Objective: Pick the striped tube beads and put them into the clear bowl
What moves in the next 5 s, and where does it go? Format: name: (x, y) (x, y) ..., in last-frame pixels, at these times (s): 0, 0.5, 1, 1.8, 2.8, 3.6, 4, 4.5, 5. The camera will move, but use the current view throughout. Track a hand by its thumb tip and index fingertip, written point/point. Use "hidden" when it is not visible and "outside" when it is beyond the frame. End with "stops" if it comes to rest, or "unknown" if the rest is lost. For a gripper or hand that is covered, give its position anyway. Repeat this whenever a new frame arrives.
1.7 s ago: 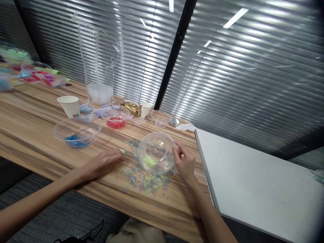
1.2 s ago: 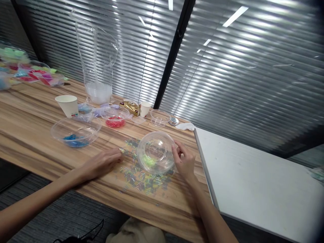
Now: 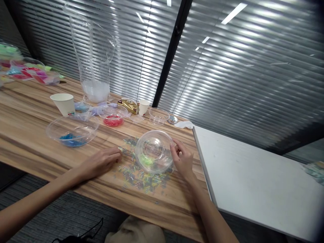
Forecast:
left hand: (112, 159)/(116, 165) (115, 158)/(116, 165) (115, 158)/(117, 165) (115, 160)/(126, 158) (117, 161)/(128, 159) (114, 160)/(124, 158) stops

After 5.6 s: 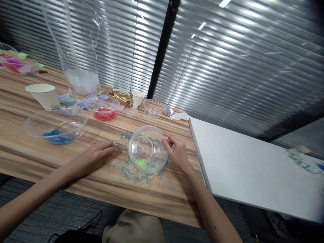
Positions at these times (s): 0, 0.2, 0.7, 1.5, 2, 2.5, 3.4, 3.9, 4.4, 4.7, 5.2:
clear plastic bowl with green tube beads: (148, 150) (148, 150) (148, 150) (147, 151) (148, 151) (148, 151) (144, 156) (148, 153) (147, 154) (148, 152) (148, 151)

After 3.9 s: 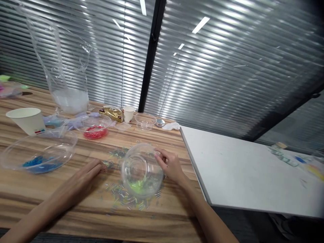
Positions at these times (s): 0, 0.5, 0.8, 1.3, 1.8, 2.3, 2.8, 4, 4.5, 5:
clear plastic bowl with green tube beads: (143, 171) (142, 171) (143, 170) (143, 168) (150, 155) (151, 153) (149, 154) (152, 150) stops
right hand: (156, 156)/(152, 151) (155, 157)/(152, 152) (156, 156)/(152, 152) (157, 155)/(153, 151) (164, 148)/(161, 147) (166, 148)/(163, 145) stops

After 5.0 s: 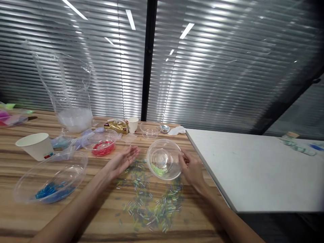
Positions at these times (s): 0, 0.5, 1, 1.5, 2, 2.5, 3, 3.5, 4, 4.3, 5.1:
clear plastic bowl with green tube beads: (165, 159) (163, 157) (166, 155) (164, 156) (166, 156) (167, 156) (168, 156) (165, 158) (162, 161) (166, 155) (170, 150)
left hand: (133, 151)/(135, 148) (135, 147)/(136, 140) (181, 151)/(185, 147) (172, 146)/(175, 144) (131, 153)/(126, 159) (130, 158)/(131, 159) (134, 161)/(133, 162) (135, 163)/(136, 163) (134, 166)/(135, 161) (134, 163)/(135, 160) (134, 164)/(137, 164)
right hand: (181, 155)/(177, 150) (182, 153)/(176, 149) (184, 151)/(179, 146) (183, 153)/(177, 147) (184, 153)/(180, 148) (184, 154)/(181, 149) (185, 154)/(182, 149) (183, 155)/(180, 150) (179, 156)/(176, 150) (184, 153)/(181, 147) (188, 150)/(184, 144)

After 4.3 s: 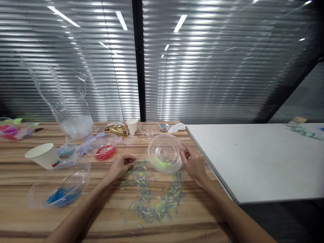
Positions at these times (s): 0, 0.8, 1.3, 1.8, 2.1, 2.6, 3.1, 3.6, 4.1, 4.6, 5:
clear plastic bowl with green tube beads: (166, 153) (168, 148) (167, 150) (164, 155) (160, 156) (156, 161) (160, 159) (166, 155) stops
left hand: (136, 164)/(137, 161) (136, 164)/(139, 164) (136, 163)/(139, 161) (135, 159)/(135, 154) (143, 167)/(145, 162) (145, 173)/(153, 169) (135, 159)/(138, 155) (130, 167)/(132, 167) (127, 176)/(130, 175) (128, 174)/(131, 178) (130, 172)/(131, 176)
right hand: (182, 149)/(179, 144) (186, 147)/(182, 140) (184, 148)/(181, 141) (181, 152)/(178, 145) (177, 153)/(175, 143) (174, 156)/(171, 145) (178, 154)/(174, 147) (181, 152)/(178, 147) stops

